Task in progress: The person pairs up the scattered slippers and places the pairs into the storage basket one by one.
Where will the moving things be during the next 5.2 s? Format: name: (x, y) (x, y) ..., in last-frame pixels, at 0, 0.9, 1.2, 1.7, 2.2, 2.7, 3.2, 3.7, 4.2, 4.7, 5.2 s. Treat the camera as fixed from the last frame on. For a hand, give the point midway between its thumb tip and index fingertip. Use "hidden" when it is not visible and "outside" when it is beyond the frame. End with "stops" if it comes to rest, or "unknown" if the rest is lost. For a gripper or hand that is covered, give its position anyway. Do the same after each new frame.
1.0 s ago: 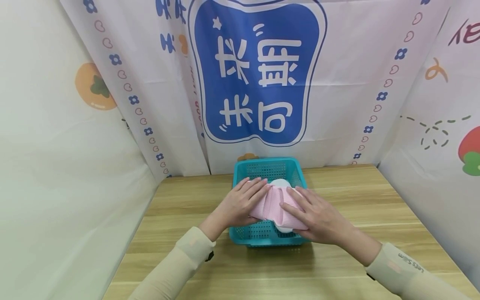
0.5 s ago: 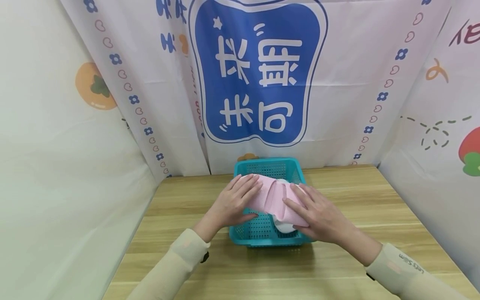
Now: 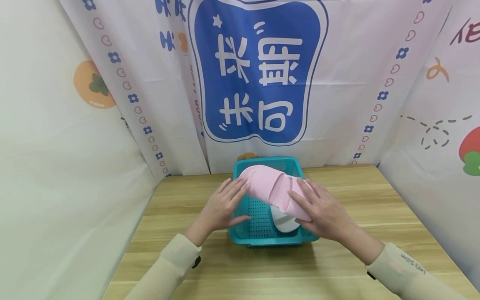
pink slipper: (278, 190) (279, 185) (279, 185) (275, 182) (274, 181) (270, 180) (265, 183) (260, 187) (259, 190) (258, 193) (257, 197)
left hand: (243, 202) (231, 212) (230, 214) unknown
right hand: (286, 207) (284, 199) (282, 198) (277, 194) (272, 190) (265, 188) (259, 188) (253, 188) (250, 187) (248, 188) (246, 189)

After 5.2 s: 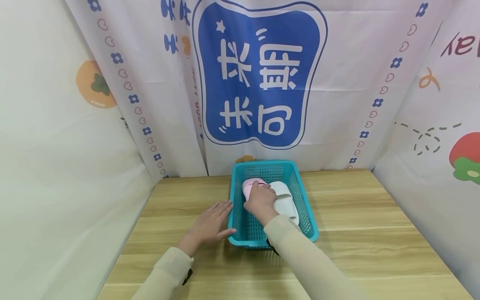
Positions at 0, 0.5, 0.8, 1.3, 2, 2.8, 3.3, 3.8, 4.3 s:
pink slipper: (256, 199) (254, 203) (254, 205) (253, 205) (253, 208) stops

